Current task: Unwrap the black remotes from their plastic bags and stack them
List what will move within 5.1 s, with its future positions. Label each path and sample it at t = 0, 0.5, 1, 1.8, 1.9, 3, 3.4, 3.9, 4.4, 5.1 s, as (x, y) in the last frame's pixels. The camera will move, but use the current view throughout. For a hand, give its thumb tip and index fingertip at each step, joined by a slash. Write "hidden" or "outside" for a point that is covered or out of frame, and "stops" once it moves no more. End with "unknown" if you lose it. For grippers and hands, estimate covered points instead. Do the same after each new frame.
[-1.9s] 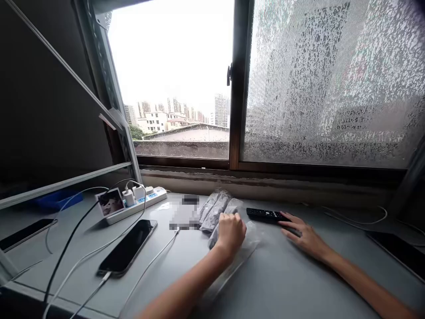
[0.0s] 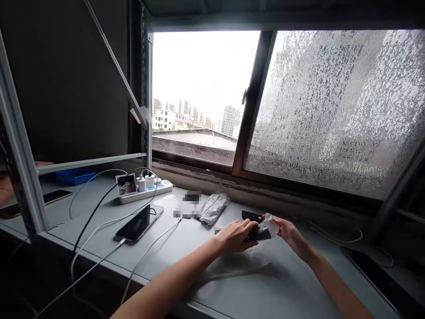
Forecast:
black remote control: (244, 234) (239, 229) (242, 225) (285, 222) (284, 223) (268, 228) (267, 228) (267, 228) (264, 227) (264, 227)
clear plastic bag: (236, 269) (236, 269) (236, 269) (236, 269) (236, 269) (236, 269) (219, 245) (222, 247) (212, 241) (214, 238)
clear plastic bag: (256, 231) (255, 222) (273, 221) (281, 221) (280, 222) (262, 248) (242, 224) (245, 229) (228, 230) (223, 234)
left hand: (257, 245)/(259, 226) (252, 242)/(253, 222) (253, 237)/(258, 219) (250, 222)/(241, 218) (247, 218)/(238, 221) (256, 273)/(253, 246) (235, 225)/(235, 225) (243, 226)/(240, 229) (229, 227)/(227, 231) (219, 219)/(217, 213)
right hand: (274, 218)/(265, 220) (266, 230)/(266, 243) (265, 227)/(260, 231) (310, 217)/(303, 216) (309, 218)/(305, 217) (275, 230)/(284, 224) (280, 225)/(279, 222) (279, 224)/(276, 222) (278, 225)/(275, 224) (277, 227)/(274, 224)

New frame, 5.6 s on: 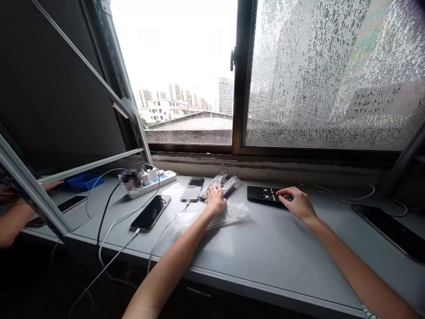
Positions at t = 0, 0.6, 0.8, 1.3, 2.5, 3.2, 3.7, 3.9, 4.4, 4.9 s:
black remote control: (224, 191) (242, 192) (241, 192) (243, 195) (243, 199) (244, 196) (266, 185) (275, 188) (281, 192) (268, 195)
clear plastic bag: (227, 188) (252, 190) (251, 190) (253, 193) (255, 197) (256, 195) (250, 187) (245, 187) (242, 176) (232, 191)
left hand: (222, 199)/(222, 188) (234, 198)/(236, 192) (231, 196)/(235, 191) (251, 204)/(240, 192) (255, 208)/(255, 188) (253, 205)/(257, 187) (248, 195)/(241, 181) (243, 186)/(236, 188) (231, 176)/(230, 179) (244, 186)/(231, 193)
right hand: (281, 196)/(277, 194) (278, 186)/(274, 185) (278, 186)/(273, 188) (269, 197)/(265, 199) (270, 196)/(265, 192) (268, 196)/(265, 194) (289, 178)/(282, 180) (299, 178)/(292, 180) (305, 180)/(296, 184) (272, 199)/(276, 188)

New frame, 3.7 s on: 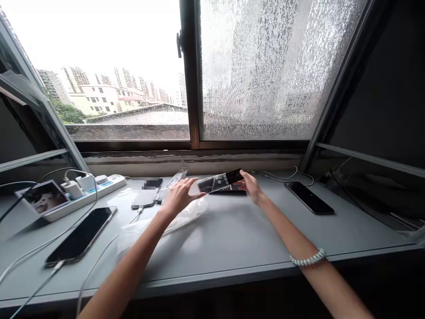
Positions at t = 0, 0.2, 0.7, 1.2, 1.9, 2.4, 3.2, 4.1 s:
black remote control: (220, 181) (230, 182) (235, 185) (223, 190) (222, 201) (223, 202) (220, 202) (216, 200)
clear plastic bag: (206, 185) (200, 186) (194, 175) (173, 196) (172, 216) (171, 208) (157, 212) (143, 207)
left hand: (205, 193)/(200, 180) (200, 185)/(194, 188) (186, 177)/(186, 180) (200, 185)/(189, 195) (208, 228)/(210, 203) (204, 203)/(203, 190) (195, 199)/(192, 204) (186, 193)/(188, 191)
right hand: (240, 171)/(236, 174) (249, 170)/(244, 173) (253, 172)/(247, 175) (228, 192)/(232, 181) (225, 205)/(224, 196) (226, 205)/(225, 201) stops

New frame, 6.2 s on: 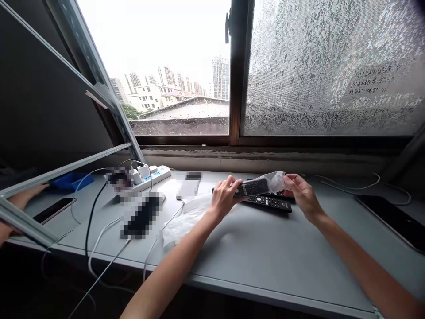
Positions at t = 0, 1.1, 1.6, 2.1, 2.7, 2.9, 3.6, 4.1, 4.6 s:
black remote control: (244, 189) (248, 193) (253, 188) (295, 180) (279, 194) (276, 198) (254, 217) (257, 218) (262, 211)
clear plastic bag: (189, 224) (189, 224) (189, 224) (189, 224) (189, 224) (197, 224) (198, 213) (197, 208) (197, 208)
clear plastic bag: (192, 219) (192, 219) (192, 219) (192, 219) (192, 219) (201, 218) (200, 208) stops
clear plastic bag: (256, 186) (259, 192) (261, 188) (237, 178) (211, 197) (211, 203) (207, 197) stops
left hand: (250, 197)/(242, 184) (251, 201)/(249, 185) (242, 196)/(243, 183) (241, 185)/(223, 179) (211, 202)/(205, 187) (229, 216)/(221, 195) (225, 192)/(222, 185) (242, 190)/(236, 190) (256, 204)/(252, 199)
right hand: (285, 178)/(282, 180) (274, 190)/(269, 193) (277, 189)/(270, 186) (336, 173)/(325, 174) (305, 175)/(292, 174) (299, 178)/(289, 175) (263, 202)/(266, 203) (260, 208)/(260, 206) (258, 222)/(252, 201)

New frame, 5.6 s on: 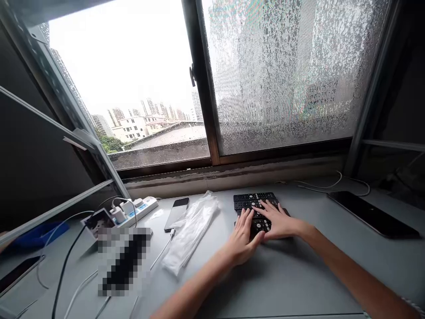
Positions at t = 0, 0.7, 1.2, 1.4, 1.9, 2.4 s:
left hand: (264, 234)/(255, 212) (260, 234)/(253, 214) (255, 230)/(248, 213) (252, 227)/(242, 210) (250, 226)/(243, 211) (248, 226)/(243, 213)
right hand: (259, 240)/(253, 207) (256, 232)/(258, 204) (255, 229)/(254, 203) (255, 227)/(253, 202) (260, 202)/(262, 191) (263, 199)/(265, 187)

